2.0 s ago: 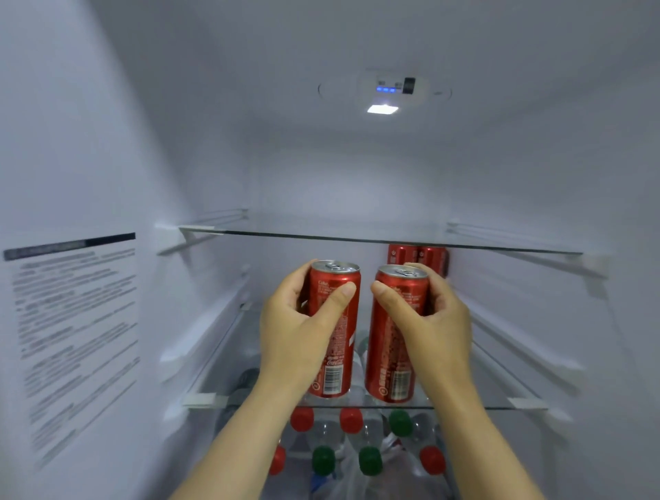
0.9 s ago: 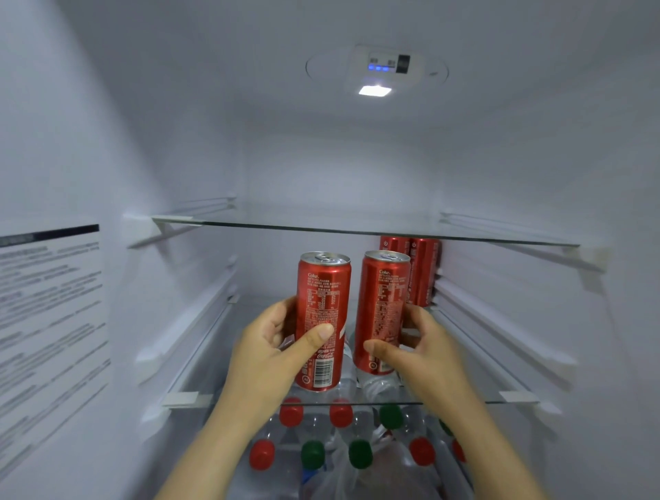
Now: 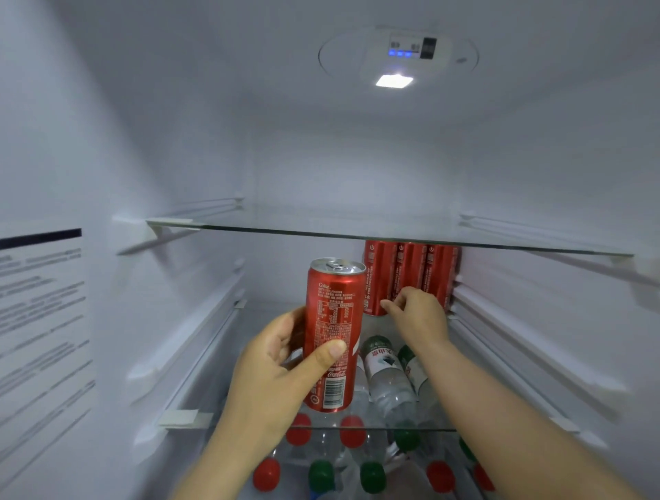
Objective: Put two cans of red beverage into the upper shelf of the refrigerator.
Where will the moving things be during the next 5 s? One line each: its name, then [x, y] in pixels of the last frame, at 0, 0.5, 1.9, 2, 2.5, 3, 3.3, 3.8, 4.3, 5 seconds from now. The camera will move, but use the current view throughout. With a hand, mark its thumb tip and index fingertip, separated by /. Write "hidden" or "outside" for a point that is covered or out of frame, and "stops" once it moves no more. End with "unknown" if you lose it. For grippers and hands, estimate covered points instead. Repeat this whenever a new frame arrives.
red cola can: [334, 335] [339, 334] [354, 274] [355, 274] [357, 277] [357, 277] [357, 277] [357, 277] hidden hidden
left hand: [346, 353]/[325, 306] [348, 351]/[327, 303] [359, 272]/[335, 259] [358, 280]/[335, 265] [345, 312]/[317, 290] [355, 355]/[345, 329] [428, 414]/[420, 372] unknown
right hand: [382, 299]/[395, 310] [369, 310]/[368, 289] [388, 304]/[388, 303] [389, 304]/[388, 303] [385, 309]/[384, 310] [411, 370]/[412, 360] [504, 484]/[496, 438] unknown

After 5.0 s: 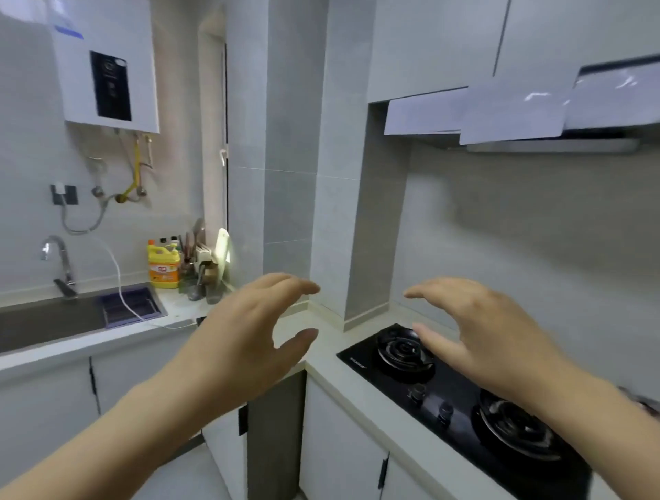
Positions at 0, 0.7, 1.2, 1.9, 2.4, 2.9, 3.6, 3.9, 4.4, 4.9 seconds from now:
red cola can: hidden [627, 427] [627, 427] [627, 427] [627, 427] [629, 426] [624, 440] [622, 444] [619, 464] [619, 465]
red cola can: hidden [659, 444] [659, 444] [659, 444] [659, 444] outside [658, 448] outside outside outside
left hand: [317, 333]/[325, 287] [586, 353]/[589, 321] outside [634, 357]/[639, 342] [651, 377]/[655, 369] [650, 404]/[648, 393] [642, 423]/[634, 406] [639, 423]/[633, 412] [634, 436]/[632, 426] [642, 446]/[637, 427]
right hand: [414, 326]/[405, 297] outside outside outside outside outside outside outside outside outside

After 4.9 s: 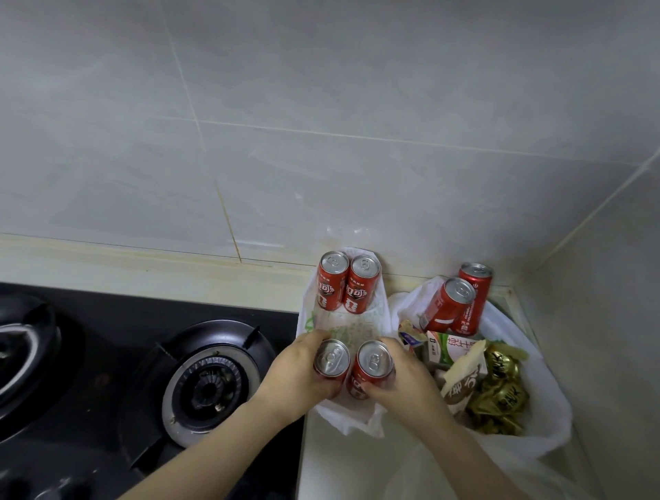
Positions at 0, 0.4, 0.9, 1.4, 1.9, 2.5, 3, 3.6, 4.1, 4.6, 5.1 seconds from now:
red cola can: [331, 368] [328, 363] [304, 285] outside hidden hidden hidden hidden hidden hidden hidden
red cola can: [369, 370] [372, 366] [387, 289] hidden hidden hidden hidden hidden hidden hidden hidden
left hand: [339, 384]/[336, 341] [336, 387]/[333, 348] [302, 311]/[291, 254] unknown
right hand: [361, 384]/[368, 349] [362, 383]/[370, 348] [376, 315]/[391, 264] unknown

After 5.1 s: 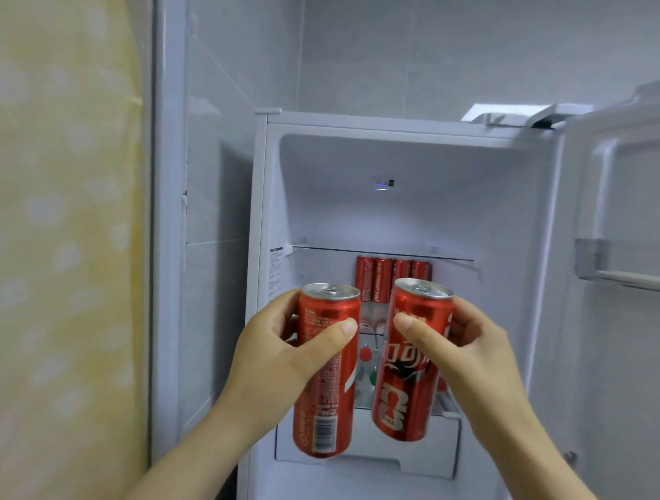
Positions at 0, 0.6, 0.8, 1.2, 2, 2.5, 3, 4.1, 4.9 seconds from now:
red cola can: [326, 370] [354, 307] [355, 302] [353, 301] [341, 293] [336, 287] [336, 287] [327, 282] [361, 284]
red cola can: [412, 360] [402, 297] [401, 296] [401, 298] [385, 296] [373, 290] [369, 288] [348, 277] [401, 283]
left hand: [358, 327]/[342, 302] [367, 284]/[353, 271] [365, 279]/[355, 269] [365, 279]/[353, 268] [351, 277]/[342, 267] [344, 286]/[336, 273] [342, 294]/[334, 282] [335, 292]/[325, 279] [367, 290]/[357, 283]
right hand: [403, 328]/[405, 288] [384, 280]/[395, 269] [380, 281]/[392, 269] [384, 279]/[394, 267] [374, 280]/[385, 270] [364, 287]/[375, 275] [362, 292]/[371, 280] [338, 285]/[358, 286] [391, 292]/[408, 292]

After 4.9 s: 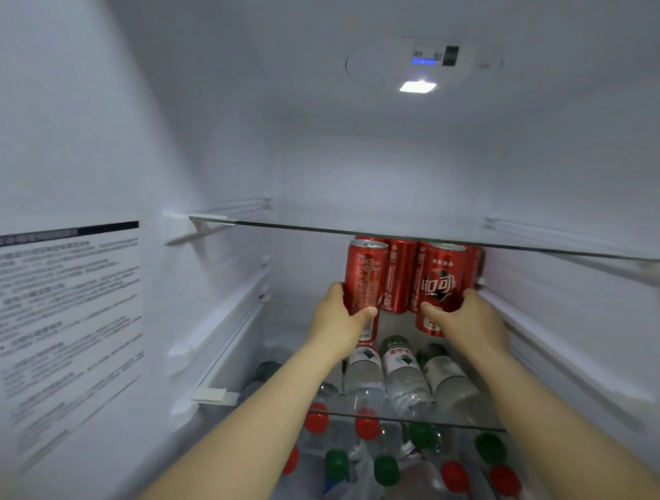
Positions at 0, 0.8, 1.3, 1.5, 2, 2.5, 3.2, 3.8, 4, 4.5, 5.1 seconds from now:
red cola can: [364, 291] [412, 285] [423, 284] [429, 284] [439, 285] [439, 286] [438, 287] [438, 287] [438, 287] hidden hidden
red cola can: [440, 289] [469, 289] [474, 288] [475, 287] [478, 287] [477, 288] [477, 293] [477, 293] [477, 293] hidden hidden
left hand: [374, 302]/[357, 284] [420, 301]/[392, 285] [417, 304]/[406, 280] [422, 305]/[410, 278] [428, 309]/[422, 281] [428, 308]/[422, 279] [449, 352]/[442, 332] unknown
right hand: [417, 301]/[446, 298] [457, 303]/[479, 294] [466, 304]/[469, 305] [461, 305]/[469, 305] [454, 306]/[466, 302] [456, 311]/[467, 306] [500, 380]/[507, 362] unknown

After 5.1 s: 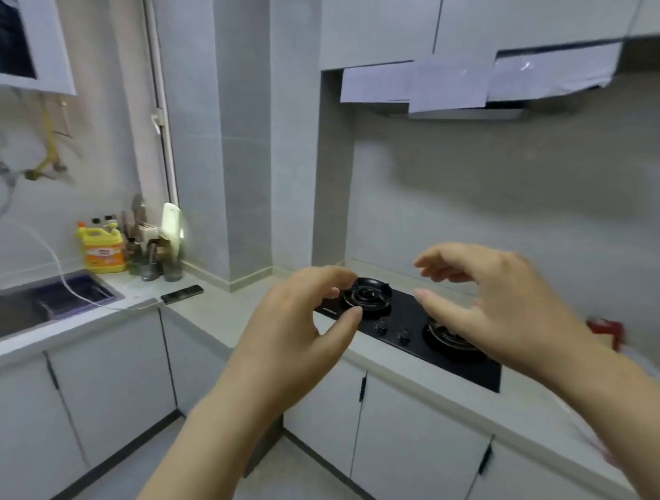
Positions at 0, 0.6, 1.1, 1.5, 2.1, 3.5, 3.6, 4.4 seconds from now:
left hand: [362, 308]/[364, 273] [529, 295]/[531, 273] [569, 270]/[572, 257] [539, 252]/[545, 243] [546, 258]/[552, 251] [528, 300]/[527, 288] [527, 301]/[526, 290] [525, 304]/[525, 294]
right hand: [415, 295]/[410, 271] [594, 302]/[596, 295] [601, 285]/[602, 274] [567, 267]/[566, 259] [576, 279]/[575, 272] [540, 306]/[538, 300] stops

